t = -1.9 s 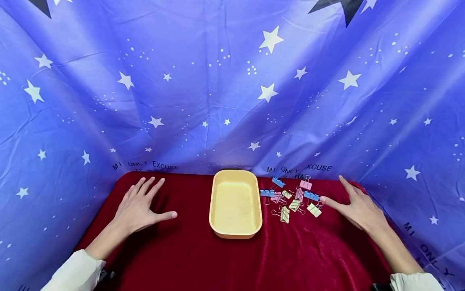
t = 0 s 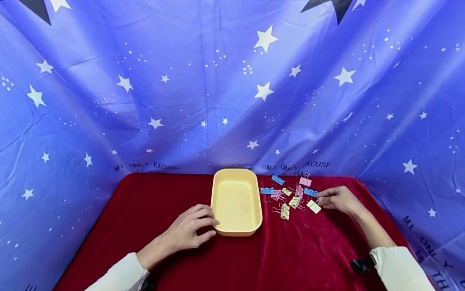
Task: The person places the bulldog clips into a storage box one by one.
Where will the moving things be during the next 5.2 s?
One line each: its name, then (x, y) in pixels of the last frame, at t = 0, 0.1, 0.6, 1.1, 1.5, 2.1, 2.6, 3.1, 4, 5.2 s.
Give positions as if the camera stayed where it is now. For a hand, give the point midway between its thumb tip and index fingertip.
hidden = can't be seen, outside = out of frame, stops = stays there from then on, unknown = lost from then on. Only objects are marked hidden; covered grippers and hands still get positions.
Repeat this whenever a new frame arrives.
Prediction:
yellow bulldog clip: (314, 207) (314, 207) (316, 210) (317, 210) (316, 210) (308, 204) (308, 200) (288, 192) (252, 196) (249, 218)
right hand: (326, 200) (326, 200) (329, 204) (330, 205) (331, 206) (324, 200) (325, 196) (304, 187) (266, 189) (259, 207)

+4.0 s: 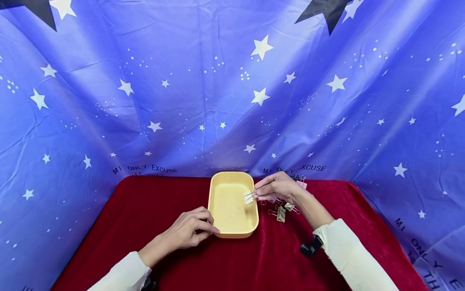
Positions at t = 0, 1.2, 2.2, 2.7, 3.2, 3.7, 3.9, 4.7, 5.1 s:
yellow bulldog clip: (248, 198) (246, 219) stops
yellow bulldog clip: (281, 214) (281, 214) (281, 214) (281, 214) (281, 217) (276, 217) (277, 218) (273, 213) (269, 197)
right hand: (262, 191) (256, 209) (282, 203) (285, 204) (279, 209) (281, 209) (284, 210) (288, 205) (287, 192)

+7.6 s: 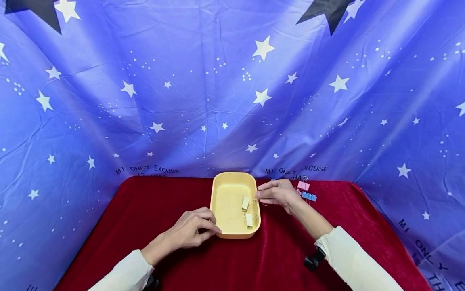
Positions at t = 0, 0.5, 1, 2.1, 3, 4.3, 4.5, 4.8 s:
yellow bulldog clip: (291, 208) (291, 208) (291, 208) (293, 205) (290, 206) (259, 184) (254, 182) (248, 182)
right hand: (264, 191) (275, 192) (288, 195) (306, 206) (305, 206) (273, 180) (267, 178) (260, 178)

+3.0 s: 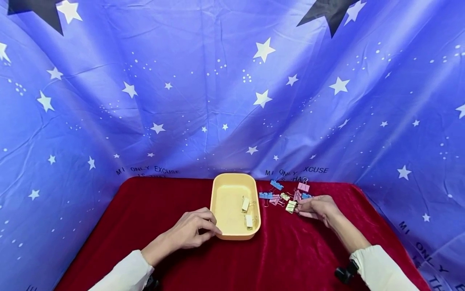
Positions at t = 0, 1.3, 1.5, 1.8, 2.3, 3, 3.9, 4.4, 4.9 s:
yellow bulldog clip: (291, 207) (259, 185) (254, 183) (248, 183) (246, 193) stops
right hand: (305, 207) (273, 181) (268, 179) (260, 179) (255, 181) (262, 183) (284, 187) (291, 196) (287, 195)

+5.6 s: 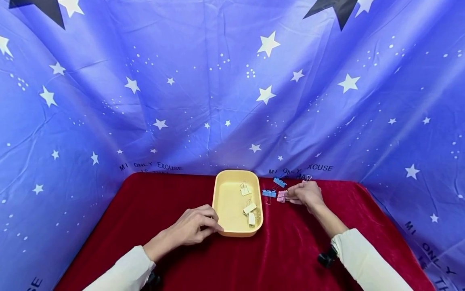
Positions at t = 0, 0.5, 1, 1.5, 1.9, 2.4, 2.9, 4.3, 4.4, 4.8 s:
pink bulldog clip: (281, 196) (283, 199) (282, 196) (270, 190) (254, 193) (241, 203) (236, 213) (238, 223) stops
right hand: (294, 193) (297, 194) (295, 192) (285, 188) (270, 190) (256, 200) (247, 208) (263, 205) (265, 203) (274, 201)

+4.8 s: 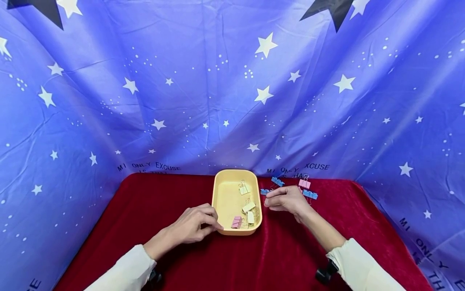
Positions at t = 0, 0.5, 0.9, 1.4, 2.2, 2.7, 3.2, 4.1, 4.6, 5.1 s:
blue bulldog clip: (310, 195) (310, 195) (310, 195) (310, 195) (310, 195) (308, 194) (309, 194) (292, 187) (280, 188) (268, 186)
right hand: (272, 200) (289, 196) (300, 197) (314, 198) (318, 191) (323, 193) (327, 193) (313, 186) (300, 186) (286, 182)

